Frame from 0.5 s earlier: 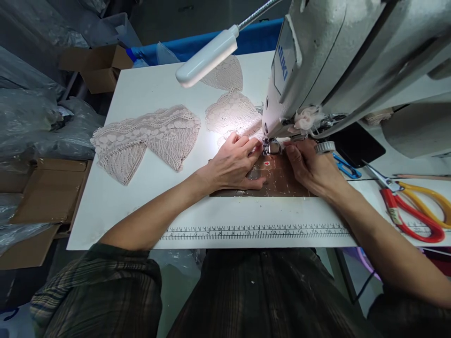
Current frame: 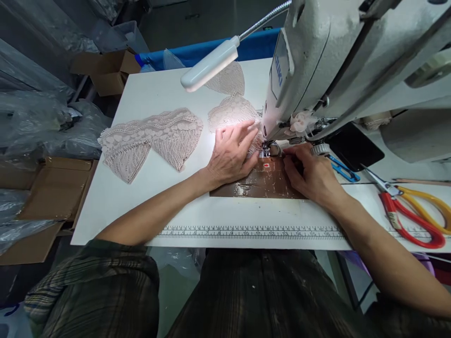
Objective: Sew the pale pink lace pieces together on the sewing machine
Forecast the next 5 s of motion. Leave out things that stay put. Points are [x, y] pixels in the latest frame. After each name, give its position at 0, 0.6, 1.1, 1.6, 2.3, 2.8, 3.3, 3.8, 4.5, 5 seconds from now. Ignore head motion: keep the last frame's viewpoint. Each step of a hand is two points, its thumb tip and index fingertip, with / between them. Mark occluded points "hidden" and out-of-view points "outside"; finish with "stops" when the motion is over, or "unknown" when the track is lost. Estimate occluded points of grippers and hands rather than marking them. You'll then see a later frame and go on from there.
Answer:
pale pink lace piece: [241, 126] [247, 132] [237, 136] stops
pale pink lace piece: [151, 133] [151, 133] [151, 133] [153, 138] [152, 137] [135, 139] [133, 144] [127, 152] [121, 159] [229, 291]
left hand: [257, 155]/[258, 137] [239, 136]/[238, 116] [176, 132]/[174, 126] [173, 135]/[167, 142] [157, 131]/[157, 139] [66, 112]/[84, 121] [50, 143]/[59, 141] unknown
right hand: [286, 162]/[281, 155] [281, 168]/[277, 156] [283, 169]/[278, 161] [283, 168]/[277, 165] [282, 175]/[275, 169] [239, 197]/[231, 191] [176, 165]/[169, 153] [164, 177]/[157, 153] [160, 175]/[160, 134] [240, 296]/[255, 255]

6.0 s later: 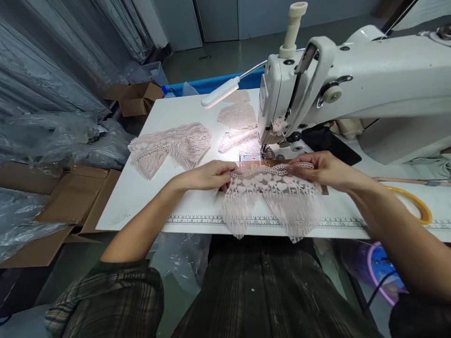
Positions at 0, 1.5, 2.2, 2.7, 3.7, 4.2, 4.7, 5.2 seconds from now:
pale pink lace piece: [268, 190] [252, 192] [243, 186] [238, 182] [239, 182] [239, 183] [238, 183] [242, 186]
left hand: [232, 181]/[238, 185] [244, 168]/[247, 159] [241, 181]/[235, 159] [236, 175]/[233, 159] [236, 178]/[230, 157] [237, 176]/[229, 157] unknown
right hand: [283, 168]/[283, 172] [252, 167]/[250, 170] [266, 178]/[257, 170] [268, 173]/[255, 165] [268, 177]/[256, 170] [267, 185]/[254, 180] stops

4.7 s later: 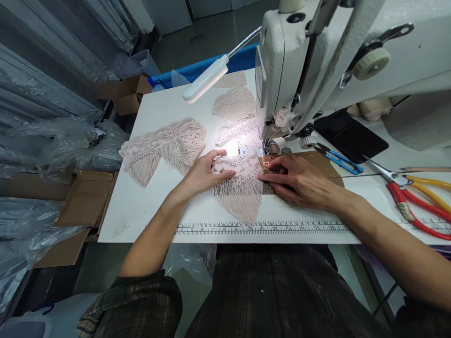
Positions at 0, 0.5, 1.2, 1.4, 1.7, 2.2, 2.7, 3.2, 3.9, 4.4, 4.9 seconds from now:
pale pink lace piece: [240, 184] [244, 188] [244, 188] [245, 189] [250, 182] [251, 181] [252, 180] [251, 176] [249, 165] [246, 161] [244, 159]
right hand: [271, 185]/[257, 179] [272, 186]/[257, 180] [272, 186]/[258, 180] [272, 185]/[259, 179] [274, 179]/[264, 173] [273, 179]/[264, 172] [274, 178]/[265, 170] [271, 173]/[265, 164] [273, 173]/[264, 163] [292, 171]/[277, 160] [265, 198]/[265, 188]

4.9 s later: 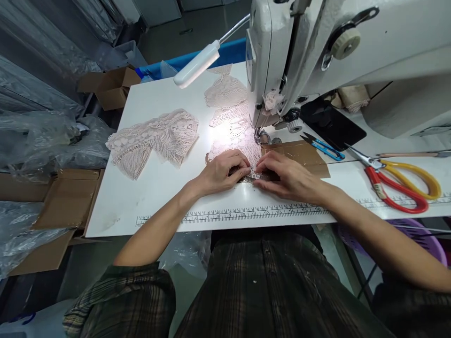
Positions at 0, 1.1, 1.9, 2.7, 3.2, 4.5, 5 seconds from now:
pale pink lace piece: [236, 148] [237, 151] [235, 147] [235, 143] [236, 142] [234, 136] [235, 136]
left hand: [251, 171]/[247, 175] [254, 178]/[257, 177] [255, 173]/[256, 175] [254, 164]/[257, 163] [255, 165]/[255, 164] [253, 169]/[253, 168] [252, 169]/[254, 163]
right hand: [256, 185]/[257, 177] [272, 159]/[257, 154] [270, 163]/[257, 161] [271, 154]/[261, 144] [269, 160]/[256, 152] [270, 159]/[256, 156] [266, 157]/[256, 149]

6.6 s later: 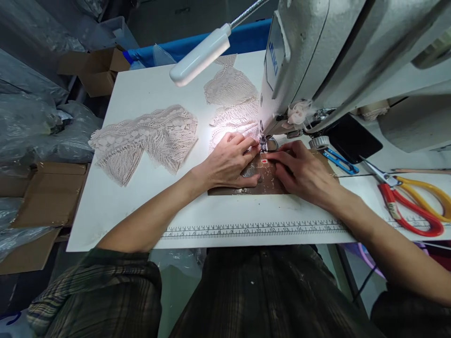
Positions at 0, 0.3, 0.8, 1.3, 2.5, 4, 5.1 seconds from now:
pale pink lace piece: [237, 134] [236, 132] [235, 131] [244, 129] [234, 127] stops
pale pink lace piece: [144, 138] [144, 138] [144, 138] [144, 138] [139, 147] [245, 184] [265, 209]
left hand: [258, 177]/[260, 152] [257, 175]/[260, 153] [255, 166]/[262, 146] [247, 114]/[239, 125] [178, 144]/[175, 153] [223, 159]/[213, 167] [272, 230]/[281, 225]
right hand: [276, 164]/[267, 159] [288, 137]/[278, 153] [283, 158]/[277, 151] [279, 160]/[276, 150] [280, 165]/[274, 156] [281, 172]/[276, 168] [262, 232]/[243, 189]

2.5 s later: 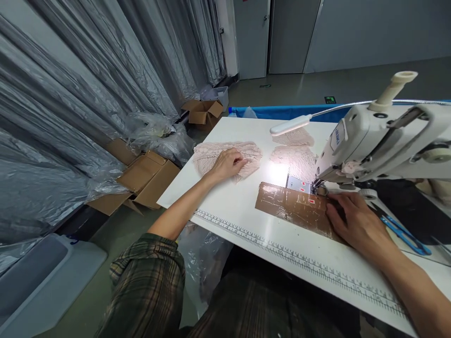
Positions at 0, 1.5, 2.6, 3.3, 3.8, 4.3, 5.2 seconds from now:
pale pink lace piece: [228, 157] [291, 208] [309, 223] [309, 294] [313, 213] [319, 213] [286, 210]
left hand: [247, 163]/[242, 168] [280, 181]/[269, 186] [311, 245]/[320, 247] [291, 274]/[289, 281] [278, 181]/[276, 178] [291, 224]/[295, 204] [287, 197]/[282, 181]
right hand: [328, 208]/[323, 200] [328, 212]/[323, 209] [300, 242]/[291, 207] outside/[345, 336] [332, 200]/[338, 205] [340, 208]/[343, 206] [312, 214]/[301, 202]

